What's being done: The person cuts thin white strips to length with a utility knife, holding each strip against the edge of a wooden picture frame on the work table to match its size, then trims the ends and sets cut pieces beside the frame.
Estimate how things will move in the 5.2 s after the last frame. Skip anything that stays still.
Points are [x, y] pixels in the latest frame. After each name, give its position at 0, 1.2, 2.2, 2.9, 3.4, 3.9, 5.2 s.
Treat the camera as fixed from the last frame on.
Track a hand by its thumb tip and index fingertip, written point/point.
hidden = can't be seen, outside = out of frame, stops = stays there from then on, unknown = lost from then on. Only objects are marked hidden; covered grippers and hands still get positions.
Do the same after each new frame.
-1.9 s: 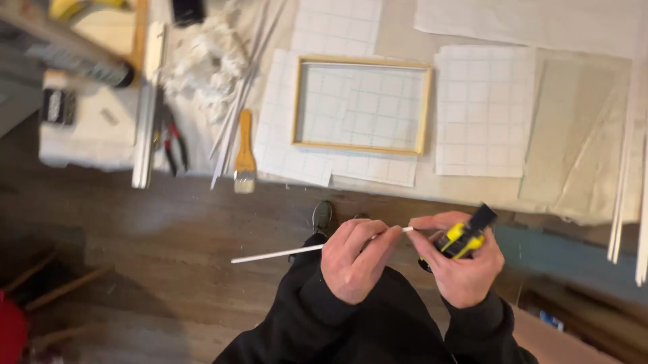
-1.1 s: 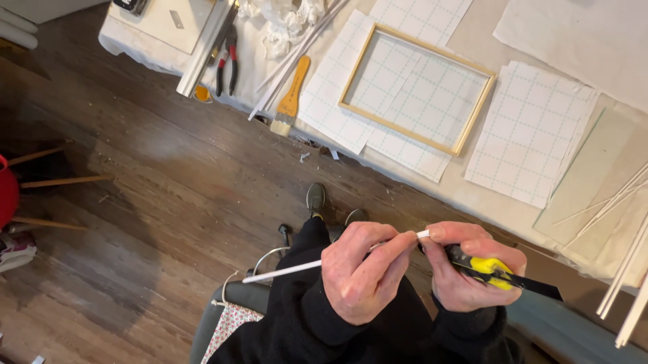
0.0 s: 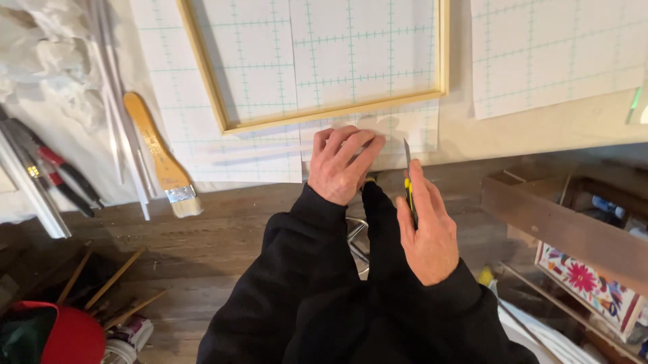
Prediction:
yellow and black utility knife: [410, 188] [396, 172] [402, 184] [396, 171] [403, 176] [450, 198] [350, 340]
thin white strip: [302, 155] [303, 144] [304, 141] [304, 142] [304, 143] [306, 150] outside
left hand: [368, 155]/[381, 135] [374, 157]/[389, 131] [375, 147]/[390, 127] [375, 152]/[390, 130] [376, 151]/[390, 130] [374, 155]/[388, 137] outside
right hand: [402, 198]/[420, 157] [390, 181]/[399, 143] [393, 193]/[405, 156] [389, 179]/[399, 139] [391, 190]/[400, 149] [422, 196]/[458, 162] [345, 357]/[321, 341]

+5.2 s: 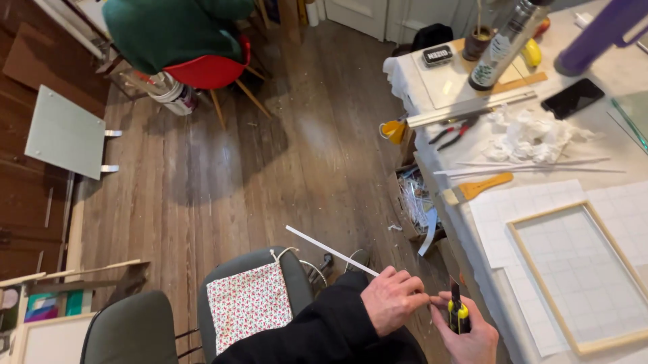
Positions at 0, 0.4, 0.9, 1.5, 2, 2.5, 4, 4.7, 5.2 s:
yellow and black utility knife: [458, 311] [461, 304] [496, 318] [500, 314] [517, 333] outside [495, 332] [487, 333] [487, 334]
thin white strip: [362, 267] [349, 269] [363, 279] [366, 273] [387, 273] [469, 267] [490, 265] stops
left hand: [413, 306]/[426, 301] [412, 300]/[422, 292] [436, 280]/[444, 265] [439, 280]/[448, 263] [464, 293]/[478, 280] [495, 312]/[520, 315] [499, 311]/[520, 319] [495, 311]/[517, 319] [494, 309]/[516, 318]
right hand: [433, 309]/[446, 294] [435, 294]/[448, 283] [451, 283]/[478, 278] [450, 280]/[487, 283] [471, 297]/[507, 304] outside [481, 328]/[514, 329] [471, 327]/[503, 328] [471, 327]/[504, 327]

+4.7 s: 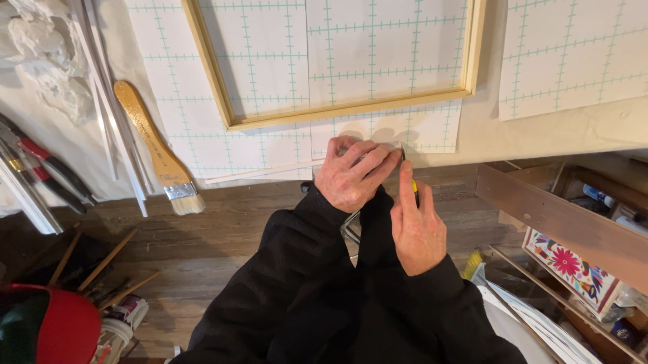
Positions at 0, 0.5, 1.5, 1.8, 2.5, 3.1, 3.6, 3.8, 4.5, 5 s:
yellow and black utility knife: [412, 190] [412, 190] [411, 188] [414, 190] [410, 192] [416, 191] [410, 193] [418, 194] [514, 49] [534, 54]
thin white strip: [305, 165] [304, 165] [303, 164] [305, 165] [303, 164] [303, 166] [304, 166] [305, 167] [310, 167] [319, 252]
left hand: [381, 171]/[397, 150] [377, 169]/[396, 148] [379, 171]/[395, 149] [381, 173]/[396, 150] [378, 169]/[396, 149] [378, 168]/[393, 151] [378, 170]/[394, 151] [377, 172]/[395, 152] [382, 164]/[386, 152] [396, 234]/[396, 227]
right hand: [399, 205]/[408, 165] [399, 203]/[407, 161] [397, 202]/[405, 162] [400, 202]/[410, 161] [393, 206]/[407, 166] [404, 203]/[408, 163] [401, 205]/[410, 165] [407, 207]/[412, 169] [483, 64]/[508, 45] [503, 62]/[526, 47]

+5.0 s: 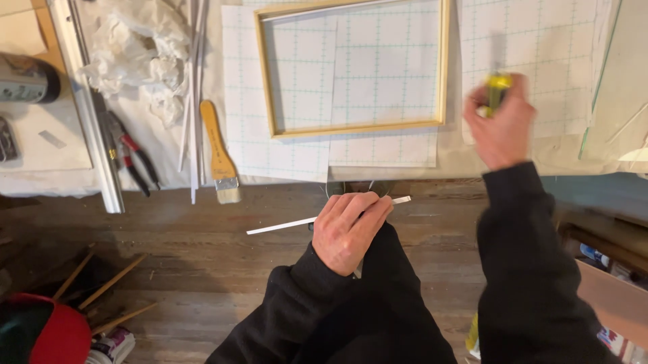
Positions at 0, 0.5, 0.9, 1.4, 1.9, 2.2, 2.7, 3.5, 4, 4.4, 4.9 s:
yellow and black utility knife: [496, 89] [457, 265] [363, 225] [368, 292] [438, 274] [536, 217] [566, 127] [483, 119] [480, 123] [469, 129] [463, 132]
thin white strip: [329, 216] [256, 314] [239, 339] [266, 293] [313, 259] [402, 224] [424, 133] [379, 138] [382, 137] [377, 136] [376, 136]
left hand: [387, 207]/[387, 198] [314, 305]/[311, 299] [297, 328]/[294, 322] [324, 302]/[323, 294] [385, 270]/[394, 247] [310, 254]/[313, 239] [313, 250]/[309, 244] [352, 157]/[350, 135] [352, 152]/[355, 133] stops
right hand: [474, 94]/[491, 84] [447, 282]/[456, 270] [348, 230]/[355, 227] [348, 297]/[351, 281] [406, 264]/[414, 258] [498, 218]/[517, 221] [522, 129]/[543, 133] [459, 127]/[471, 123] [459, 135]/[470, 126] [454, 137]/[465, 125] [452, 137]/[465, 126]

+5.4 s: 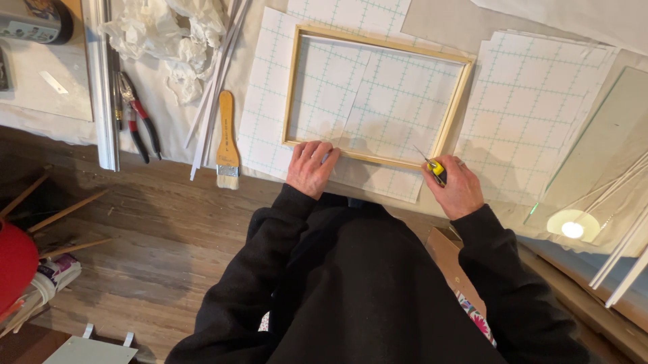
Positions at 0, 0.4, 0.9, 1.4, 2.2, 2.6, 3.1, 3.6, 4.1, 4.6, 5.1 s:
yellow and black utility knife: [434, 169] [434, 173] [436, 173] [435, 166] [433, 159] [433, 159] [436, 156] [434, 161] [465, 190] [452, 224] [504, 230]
thin white strip: [354, 152] [355, 158] [358, 158] [356, 155] [356, 154] [356, 153] [358, 152] [362, 149] [381, 159] [373, 177] [416, 213]
left hand: [330, 162]/[337, 148] [329, 165]/[334, 149] [328, 164]/[334, 151] [328, 163]/[337, 148] [329, 162]/[338, 147] [330, 163]/[339, 146] [330, 162]/[337, 146] [355, 174]/[356, 167] [384, 169]/[383, 158] [370, 168]/[389, 156] [422, 232]/[446, 223]
right hand: [424, 172]/[433, 165] [420, 177]/[429, 170] [423, 177]/[432, 168] [426, 169]/[437, 162] [425, 167]/[436, 157] [426, 165]/[437, 156] [426, 163]/[437, 153] [430, 166]/[437, 157] [443, 187]/[454, 182] [425, 229]/[440, 228] [453, 222]/[477, 225]

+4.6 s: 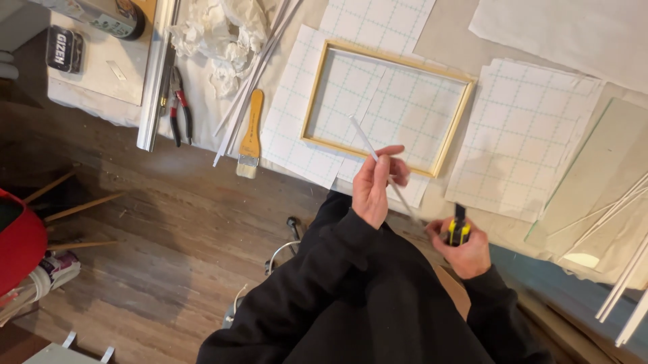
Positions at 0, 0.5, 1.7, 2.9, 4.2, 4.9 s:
yellow and black utility knife: [458, 230] [502, 215] [447, 243] [402, 212] stops
thin white strip: [386, 174] [421, 189] [354, 208] [346, 166] [343, 165] [341, 164]
left hand: [383, 158]/[401, 150] [424, 205]/[447, 201] [397, 231]/[420, 213] [389, 194]/[406, 183] stops
right hand: [432, 233]/[446, 232] [455, 207]/[476, 210] [422, 234]/[439, 228] [394, 217]/[411, 193] [389, 217]/[406, 192] [388, 220]/[405, 195]

